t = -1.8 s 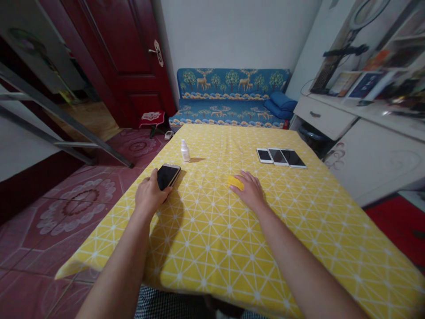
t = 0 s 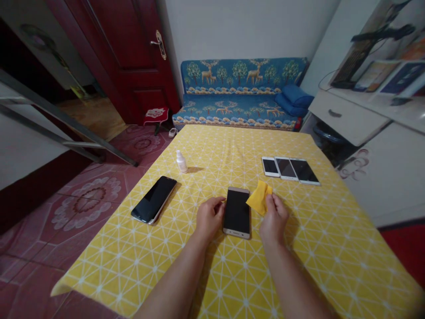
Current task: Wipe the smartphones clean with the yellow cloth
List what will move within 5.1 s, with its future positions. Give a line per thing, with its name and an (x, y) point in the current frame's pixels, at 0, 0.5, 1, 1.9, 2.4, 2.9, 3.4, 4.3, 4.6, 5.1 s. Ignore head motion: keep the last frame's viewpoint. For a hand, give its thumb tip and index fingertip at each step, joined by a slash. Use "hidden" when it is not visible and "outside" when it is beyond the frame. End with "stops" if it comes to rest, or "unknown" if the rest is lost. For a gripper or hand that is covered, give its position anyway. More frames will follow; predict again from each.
yellow cloth: (260, 198) (265, 198) (266, 196) (245, 216) (245, 222) (240, 198) (241, 226) (231, 197) (231, 197) (229, 221)
left hand: (223, 204)/(226, 200) (225, 201)/(228, 198) (235, 244)/(229, 199) (235, 237)/(228, 198) (234, 237)/(228, 200) (234, 237)/(228, 199) (233, 236)/(228, 199) (234, 236)/(224, 196) (233, 233)/(221, 194) (225, 228)/(225, 196)
right hand: (269, 194)/(266, 194) (273, 195)/(272, 195) (267, 196)/(269, 194) (257, 222)/(240, 211) (258, 228)/(239, 218) (250, 204)/(233, 195) (257, 234)/(234, 223) (242, 202)/(226, 195) (239, 203)/(224, 196) (238, 231)/(220, 223)

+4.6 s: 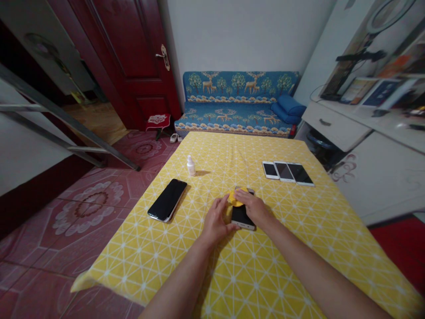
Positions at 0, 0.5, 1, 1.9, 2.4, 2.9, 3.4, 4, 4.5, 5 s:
gold smartphone with black screen: (243, 209) (244, 207) (244, 208) (244, 208) (244, 208) (237, 201) (235, 203) (231, 203) (236, 204) (246, 211)
yellow cloth: (237, 197) (237, 218) (249, 211) (249, 195) (251, 232) (257, 213) (252, 202) (252, 217) (244, 193) (242, 192)
left hand: (241, 228)/(230, 194) (234, 225)/(233, 195) (240, 228)/(235, 196) (241, 229)/(233, 194) (241, 227)/(232, 194) (237, 222)/(234, 197) (231, 215)/(234, 198) (232, 214)/(231, 197) (233, 218)/(235, 204) (241, 228)/(242, 212)
right hand: (245, 202)/(231, 196) (246, 227)/(229, 219) (260, 217)/(244, 208) (260, 203)/(245, 192) (270, 244)/(245, 228) (271, 224)/(251, 208) (261, 207)/(244, 197) (266, 226)/(246, 212) (249, 197)/(236, 189) (246, 196)/(236, 189)

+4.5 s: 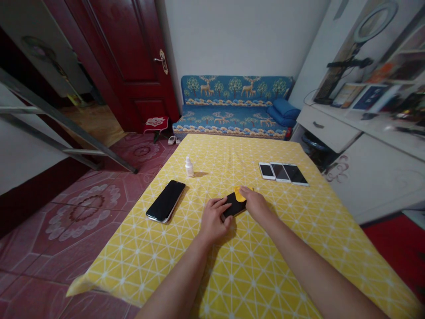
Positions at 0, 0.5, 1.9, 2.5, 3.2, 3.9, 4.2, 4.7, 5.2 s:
gold smartphone with black screen: (234, 204) (243, 211) (244, 206) (243, 205) stops
yellow cloth: (242, 194) (239, 193) (247, 221) (245, 196) (242, 216) (237, 190) (241, 213) (252, 204) (254, 222)
left hand: (230, 218)/(233, 205) (239, 227)/(240, 212) (235, 226)/(237, 214) (237, 223)/(236, 216) (231, 220)/(235, 217) (230, 218)/(234, 218) (230, 218)/(234, 218) (232, 219)/(237, 212) (234, 220)/(241, 207)
right hand: (246, 198)/(234, 190) (244, 196)/(233, 190) (261, 235)/(240, 217) (253, 202)/(240, 192) (253, 225)/(234, 212) (247, 196)/(232, 188) (254, 225)/(234, 211) (263, 215)/(248, 201) (262, 232)/(249, 217)

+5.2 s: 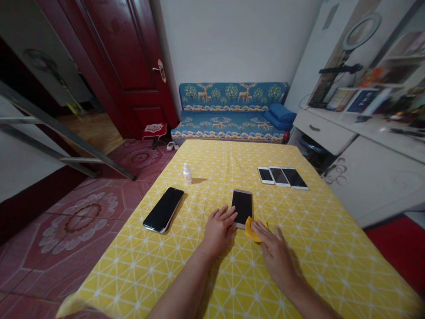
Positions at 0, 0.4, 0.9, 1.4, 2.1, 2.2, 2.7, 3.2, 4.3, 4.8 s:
gold smartphone with black screen: (242, 209) (243, 210) (240, 210) (235, 212) (230, 210) (230, 210) (230, 209) (229, 208) (235, 210) (236, 209)
yellow cloth: (254, 229) (250, 195) (249, 210) (250, 215) (249, 214) (248, 215) (248, 210) (246, 225) (235, 191) (249, 194)
left hand: (234, 228)/(240, 214) (232, 227)/(242, 218) (235, 229)/(237, 219) (233, 227)/(240, 213) (230, 221)/(231, 214) (229, 220)/(231, 214) (229, 219)/(225, 206) (227, 217)/(225, 208) (237, 228)/(243, 223) (238, 227)/(242, 222)
right hand: (264, 240)/(249, 224) (256, 203)/(246, 194) (257, 218)/(245, 207) (262, 224)/(244, 211) (260, 221)/(244, 208) (261, 222)/(244, 209) (258, 218)/(243, 206) (258, 238)/(242, 222) (242, 195)/(231, 189) (256, 201)/(245, 192)

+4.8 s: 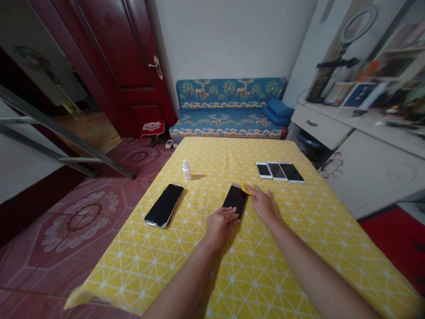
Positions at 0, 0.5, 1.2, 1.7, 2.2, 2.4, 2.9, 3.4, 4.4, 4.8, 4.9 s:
yellow cloth: (247, 189) (242, 205) (240, 193) (237, 185) (243, 198) (248, 206) (244, 201) (243, 199) (237, 195) (235, 187) (235, 189)
left hand: (237, 220)/(241, 215) (232, 218)/(241, 214) (229, 223)/(244, 218) (232, 226)/(246, 217) (238, 225)/(239, 206) (237, 222)/(235, 206) (234, 217)/(232, 212) (232, 214)/(229, 201) (227, 214)/(229, 206) (240, 228)/(242, 217) (239, 229)/(243, 216)
right hand: (254, 196)/(244, 187) (249, 214)/(238, 204) (248, 202)/(237, 193) (244, 191)/(233, 184) (252, 206)/(238, 197) (259, 215)/(244, 204) (253, 207)/(240, 199) (251, 206)/(240, 196) (246, 201)/(235, 194) (238, 192)/(230, 187) (241, 193)/(231, 186)

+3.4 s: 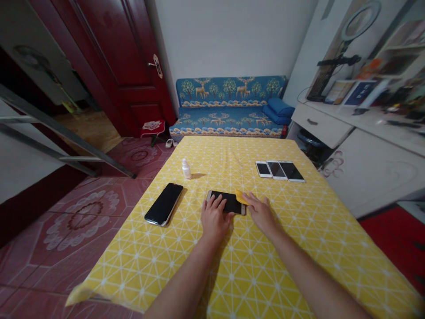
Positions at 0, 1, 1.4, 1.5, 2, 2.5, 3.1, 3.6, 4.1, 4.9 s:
gold smartphone with black screen: (226, 202) (226, 201) (235, 208) (235, 207) (234, 205) (231, 202) (231, 198) (232, 199) (234, 198) (275, 197)
yellow cloth: (242, 198) (237, 194) (234, 186) (235, 188) (244, 193) (244, 214) (247, 193) (250, 195) stops
left hand: (232, 212)/(228, 200) (227, 213)/(229, 204) (239, 227)/(242, 215) (238, 228)/(242, 215) (241, 226)/(240, 211) (236, 220)/(238, 209) (232, 214)/(231, 207) (225, 209)/(228, 206) stops
right hand: (250, 205)/(240, 195) (245, 200)/(235, 193) (238, 191)/(229, 186) (241, 191)/(230, 185) (252, 200)/(244, 190) (252, 226)/(239, 212) (253, 202)/(245, 193) (243, 206)/(243, 209) (237, 207)/(238, 209) (283, 199)/(287, 205)

